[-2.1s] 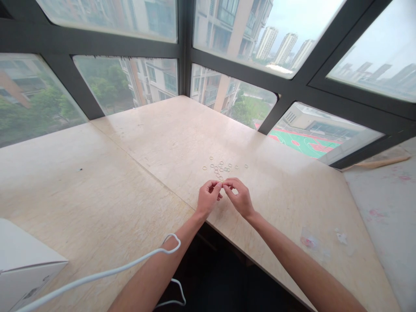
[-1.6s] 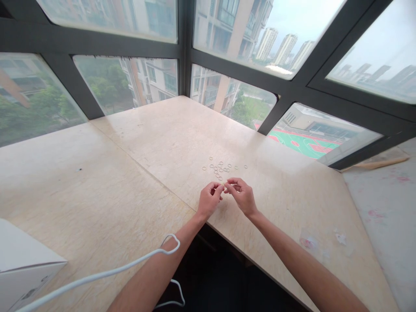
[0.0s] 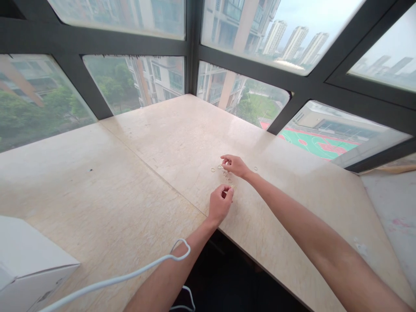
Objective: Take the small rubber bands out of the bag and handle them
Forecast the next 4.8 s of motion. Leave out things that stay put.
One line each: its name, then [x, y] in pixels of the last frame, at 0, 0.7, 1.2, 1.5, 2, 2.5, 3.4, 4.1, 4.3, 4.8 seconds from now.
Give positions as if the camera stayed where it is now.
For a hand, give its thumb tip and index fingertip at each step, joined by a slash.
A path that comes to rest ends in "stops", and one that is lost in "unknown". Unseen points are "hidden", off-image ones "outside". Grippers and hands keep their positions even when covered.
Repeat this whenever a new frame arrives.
bunch of yellow rubber bands: [232, 187] [233, 185] [233, 188] [230, 186] [221, 181] [219, 181] [260, 205] [316, 254] [320, 259] [321, 262]
small yellow rubber band: [222, 160] [238, 185] [236, 189] hidden hidden hidden hidden hidden hidden hidden
small yellow rubber band: [213, 169] [213, 169] [213, 169] [213, 169] [214, 170] [214, 170] [270, 208] hidden hidden hidden
left hand: [233, 189]/[233, 192] [233, 187]/[232, 188] [234, 188]/[232, 190] [232, 187]/[230, 190] [222, 182]/[221, 186] [221, 182]/[221, 186] [257, 204]/[254, 208] [325, 257]/[310, 261] [327, 261]/[312, 266] [330, 264]/[317, 270]
right hand: [223, 166]/[220, 159] [238, 188]/[234, 181] [236, 188]/[233, 182] [235, 183]/[234, 177] [216, 172]/[214, 173] [217, 172]/[217, 174] [270, 210]/[267, 214] [326, 261]/[310, 255] [332, 268]/[315, 261] [331, 271]/[315, 264]

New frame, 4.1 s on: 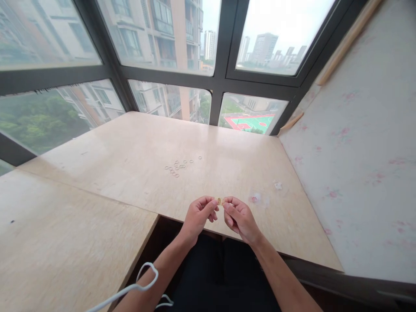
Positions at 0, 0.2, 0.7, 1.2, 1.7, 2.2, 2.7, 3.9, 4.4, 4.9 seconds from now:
bunch of yellow rubber bands: [220, 201] [222, 203] [229, 206] [233, 208] [232, 211] [233, 212] [237, 214] [240, 214] [246, 209] [252, 192]
left hand: [219, 200]/[217, 208] [223, 202]/[221, 211] [230, 204]/[229, 212] [236, 207]/[234, 215] [234, 207]/[231, 216] [238, 210]/[234, 218] [240, 212]/[238, 219] [244, 215]/[242, 217] [249, 207]/[246, 209] [255, 189]/[253, 191]
right hand: [224, 203]/[222, 204] [230, 206]/[228, 207] [235, 208]/[232, 210] [239, 209]/[236, 212] [238, 208]/[236, 213] [239, 211]/[232, 211] [240, 213]/[237, 214] [247, 215]/[243, 213] [256, 211]/[251, 209] [273, 208]/[267, 207]

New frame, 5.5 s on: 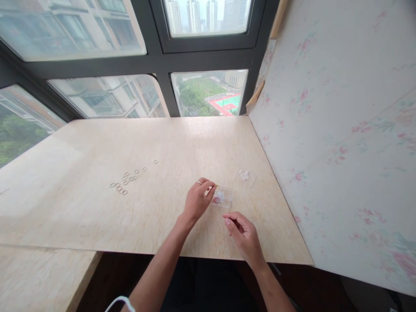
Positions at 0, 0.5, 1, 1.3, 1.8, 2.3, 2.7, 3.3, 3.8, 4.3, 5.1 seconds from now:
bunch of gray rubber bands: [125, 192] [125, 192] [125, 192] [125, 192] [125, 192] [125, 192] [125, 192] [125, 192] [125, 192] [122, 195] [119, 202]
left hand: [215, 187]/[216, 188] [214, 188]/[216, 188] [214, 188]/[215, 188] [215, 187]/[216, 187] [216, 187]/[219, 188] [207, 189]/[210, 188] [169, 205]/[173, 203] [140, 218]/[145, 217] [140, 218]/[147, 217] [140, 217]/[146, 217] [130, 220]/[135, 222]
right hand: [227, 220]/[223, 218] [227, 224]/[221, 221] [228, 224]/[222, 223] [228, 223]/[221, 224] [228, 223]/[221, 221] [226, 223]/[221, 222] [222, 224]/[221, 220] [140, 216]/[144, 212] [123, 195]/[119, 193] [125, 195]/[122, 198] [110, 205]/[124, 203]

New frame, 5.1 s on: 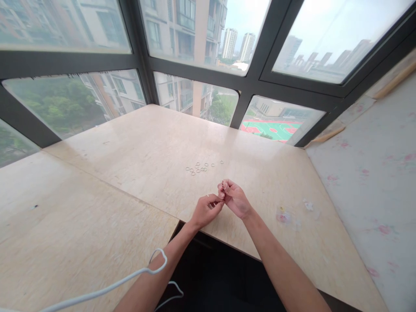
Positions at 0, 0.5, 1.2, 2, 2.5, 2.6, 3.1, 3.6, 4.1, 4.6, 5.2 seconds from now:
bunch of gray rubber bands: [224, 185] [224, 196] [225, 198] [226, 199] [222, 196] [220, 194] [205, 187] [205, 186] [206, 186] [219, 189] [217, 189]
small gray rubber band: [198, 172] [198, 172] [198, 172] [198, 172] [198, 172] [198, 172] [198, 172] [199, 173] [216, 185] [221, 188] [218, 189]
left hand: [223, 203]/[223, 206] [224, 197]/[225, 195] [225, 197]/[225, 197] [228, 201]/[226, 202] [222, 196]/[220, 197] [220, 194]/[218, 196] [205, 188]/[204, 191] [205, 187]/[204, 191] [208, 188]/[206, 190] [219, 192]/[217, 191] [218, 192]/[217, 192]
right hand: [224, 185]/[224, 187] [225, 198]/[225, 203] [227, 197]/[226, 197] [229, 198]/[228, 197] [227, 198]/[227, 194] [227, 194]/[227, 191] [200, 175]/[198, 172] [204, 175]/[202, 178] [215, 184]/[216, 186] [222, 189]/[222, 191] [219, 191]/[216, 192]

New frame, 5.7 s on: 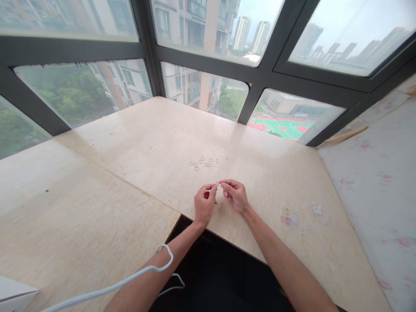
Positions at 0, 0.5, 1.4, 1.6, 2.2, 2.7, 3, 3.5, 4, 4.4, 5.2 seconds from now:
bunch of gray rubber bands: [217, 184] [213, 184] [212, 182] [210, 180] [213, 181] [216, 182] [215, 183] [212, 182] [210, 180] stops
small gray rubber band: [201, 162] [201, 162] [202, 162] [204, 164] [214, 180] hidden hidden hidden hidden hidden hidden
small gray rubber band: [196, 168] [196, 168] [196, 168] [196, 168] [196, 168] [196, 168] [196, 168] [196, 168] [197, 169] [204, 172] [210, 169]
left hand: [217, 187]/[217, 187] [212, 183]/[213, 187] [212, 180]/[213, 184] [210, 179]/[210, 182] [213, 181]/[212, 184] [216, 183]/[216, 185] [215, 183]/[215, 187] [212, 183]/[212, 187] [209, 182]/[210, 186] stops
right hand: [223, 184]/[220, 184] [208, 159]/[205, 158] [204, 161]/[204, 164] [203, 164]/[204, 166] [216, 181]/[217, 183] [217, 183]/[218, 185] [216, 183]/[217, 184] [205, 167]/[204, 168] [199, 169]/[200, 172] [205, 173]/[205, 175] [210, 172]/[210, 174]

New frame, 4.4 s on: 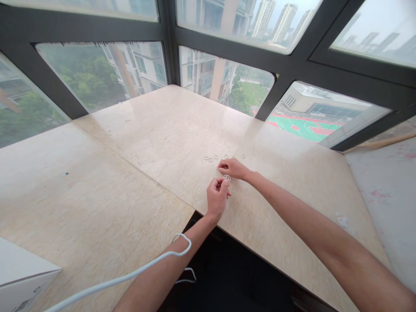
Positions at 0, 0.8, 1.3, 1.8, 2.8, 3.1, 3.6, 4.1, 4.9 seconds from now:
bunch of gray rubber bands: [227, 178] [227, 178] [232, 179] [234, 179] [236, 182] [238, 182] [238, 182] [238, 184] [228, 177]
small gray rubber band: [219, 168] [227, 166] [234, 178] [236, 179] hidden hidden hidden hidden hidden
left hand: [227, 179]/[226, 183] [226, 179]/[225, 183] [232, 180]/[231, 184] [235, 180]/[233, 182] [236, 182]/[236, 184] [238, 183]/[237, 183] [238, 184]/[237, 185] [239, 184]/[239, 187] [231, 178]/[229, 182]
right hand: [221, 170]/[220, 172] [227, 169]/[227, 171] [237, 180]/[237, 181] [239, 180]/[239, 181] [237, 181]/[238, 184] [239, 180]/[241, 184] [240, 182]/[239, 185] [240, 181]/[235, 183] [219, 163]/[216, 160]

